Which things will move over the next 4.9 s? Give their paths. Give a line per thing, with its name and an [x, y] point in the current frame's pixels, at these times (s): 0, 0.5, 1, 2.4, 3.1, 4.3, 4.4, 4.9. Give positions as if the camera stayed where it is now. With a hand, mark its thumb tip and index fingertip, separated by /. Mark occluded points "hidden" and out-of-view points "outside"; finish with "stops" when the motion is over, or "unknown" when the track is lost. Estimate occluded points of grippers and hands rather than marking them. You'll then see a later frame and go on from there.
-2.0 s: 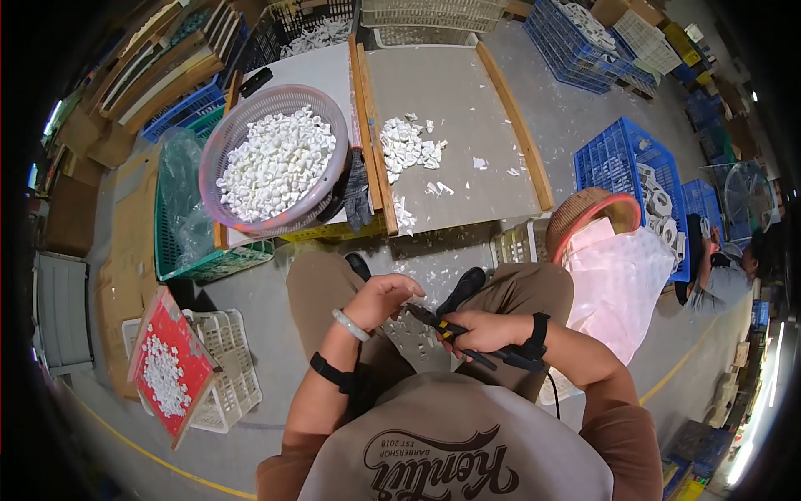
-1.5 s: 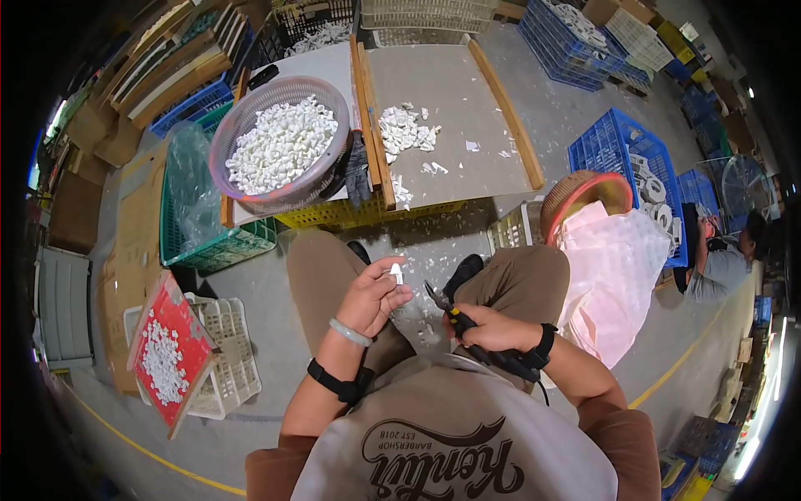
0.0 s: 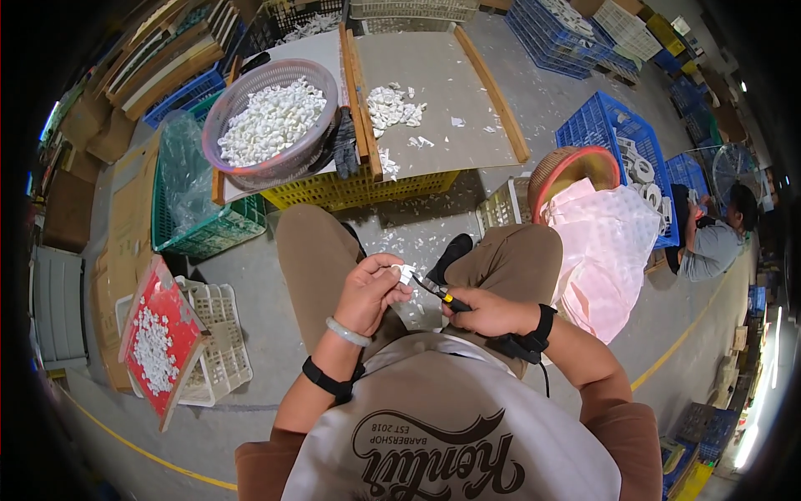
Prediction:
right hand: [453, 320]/[445, 313] [456, 325]/[449, 319] [454, 318]/[448, 312] [463, 312]/[456, 300] [464, 312]/[461, 302] [459, 314]/[461, 308] [459, 314]/[460, 307] [459, 310]/[458, 297]

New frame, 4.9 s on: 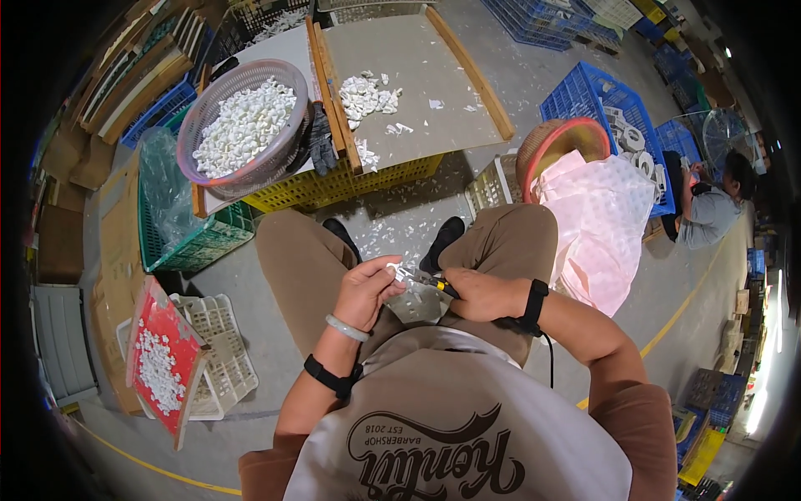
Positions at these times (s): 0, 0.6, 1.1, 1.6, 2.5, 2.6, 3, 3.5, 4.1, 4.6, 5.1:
black and yellow cutting pliers: [442, 284] [447, 282] [453, 270] hidden hidden hidden hidden hidden hidden [581, 265] [461, 270]
small white molded part: [398, 271] [391, 264] [399, 272] [387, 290] [394, 299] [388, 301] [385, 301] [385, 301] [391, 297] [393, 275] [395, 250]
left hand: [389, 268]/[398, 261] [384, 269]/[391, 254] [392, 266]/[402, 259] [384, 284]/[394, 281] [392, 301]/[397, 295] [383, 296]/[392, 290] [384, 296]/[391, 290] [380, 297]/[389, 291] [392, 299]/[397, 292] [390, 287]/[391, 280] [384, 253]/[391, 243]
right hand: [454, 301]/[451, 286] [454, 299]/[450, 288] [457, 292]/[454, 288] [633, 227]/[641, 211] [610, 271]/[617, 254] [627, 261]/[634, 244] [588, 255]/[594, 235] [559, 253]/[564, 229] [434, 259]/[432, 226] [545, 270]/[548, 271] [452, 301]/[450, 294]

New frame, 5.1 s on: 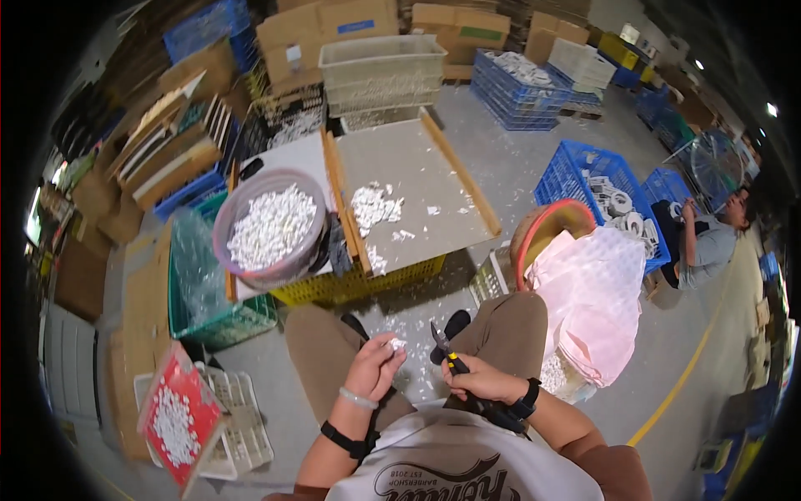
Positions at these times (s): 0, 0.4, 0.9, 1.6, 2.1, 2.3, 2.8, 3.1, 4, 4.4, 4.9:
black and yellow cutting pliers: [452, 357] [445, 381] [443, 380] [449, 380] [448, 377] [444, 375] [448, 371] [444, 378] [440, 378] stops
small white molded part: [397, 344] [400, 354] [402, 358] [405, 364] [403, 363] [405, 363] [398, 363] [393, 360] [393, 364] [392, 367] [398, 371]
left hand: [388, 347]/[393, 339] [391, 356]/[396, 346] [394, 360]/[399, 350] [396, 363]/[404, 357] [395, 363]/[403, 356] [397, 363]/[405, 356] [390, 362]/[399, 356] [385, 360]/[396, 354] [385, 358]/[396, 357] [385, 353]/[395, 366] [392, 357]/[397, 368]
right hand: [446, 383]/[444, 377] [456, 404]/[441, 389] [453, 400]/[441, 389] [460, 392]/[457, 381] [459, 390]/[456, 379] [457, 386]/[454, 375] [458, 386]/[457, 376] [454, 392]/[450, 379] [450, 396]/[442, 380] [453, 387]/[442, 366] [457, 386]/[450, 372]

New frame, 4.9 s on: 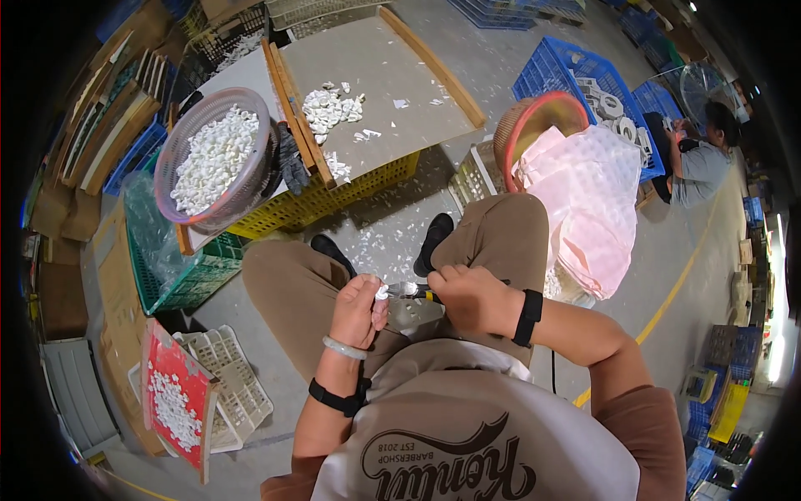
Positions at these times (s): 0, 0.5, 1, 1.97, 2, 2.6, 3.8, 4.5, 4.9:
black and yellow cutting pliers: [429, 293] [436, 296] [437, 294] [436, 294] [436, 294] [439, 294] [441, 296] [435, 297] [447, 289]
small white molded part: [382, 292] [381, 289] [388, 293] [390, 292] [390, 293] [392, 294] [387, 290] [387, 286] [325, 257]
left hand: [373, 275]/[381, 289] [369, 279]/[383, 283] [379, 283]/[395, 286] [382, 281]/[395, 286] [382, 281]/[395, 286] [384, 282]/[397, 287] [380, 281]/[390, 282] [381, 284]/[383, 278] [318, 263]/[327, 251]

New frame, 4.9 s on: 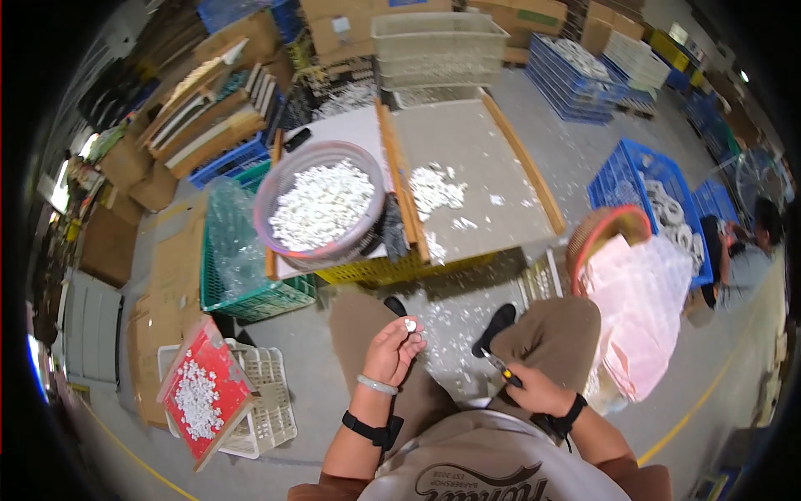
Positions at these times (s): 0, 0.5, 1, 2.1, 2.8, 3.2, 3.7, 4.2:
black and yellow cutting pliers: [507, 373] [507, 357] [485, 321] [472, 208] [454, 201] [446, 178] [471, 199] [480, 268]
left hand: [404, 329]/[413, 321] [323, 251]/[331, 243] [420, 329]/[429, 323] [438, 306]/[447, 309] [437, 302]/[445, 305] [439, 303]/[447, 305] [442, 314]/[449, 314] [438, 306]/[447, 302]
right hand: [508, 388]/[506, 377] [505, 372]/[504, 364] [484, 341]/[480, 335] [470, 223]/[467, 221] [456, 207]/[448, 194] [454, 187]/[449, 178] [479, 206]/[474, 201] [470, 284]/[463, 270]

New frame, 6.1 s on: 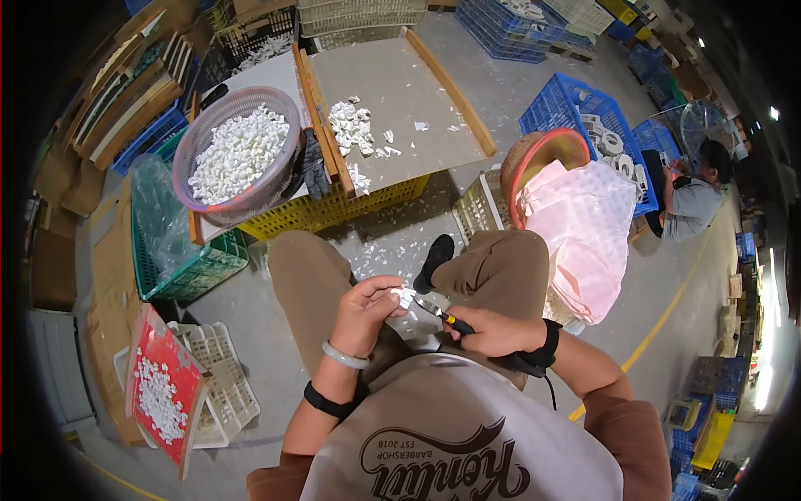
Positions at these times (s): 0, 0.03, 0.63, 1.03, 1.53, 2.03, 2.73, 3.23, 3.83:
right hand: [461, 338]/[451, 329] [462, 338]/[452, 330] [458, 332]/[458, 323] [456, 325]/[458, 318] [460, 323]/[453, 313] [453, 320]/[457, 314] [453, 337]/[442, 328] [455, 335]/[449, 324] [460, 324]/[460, 315]

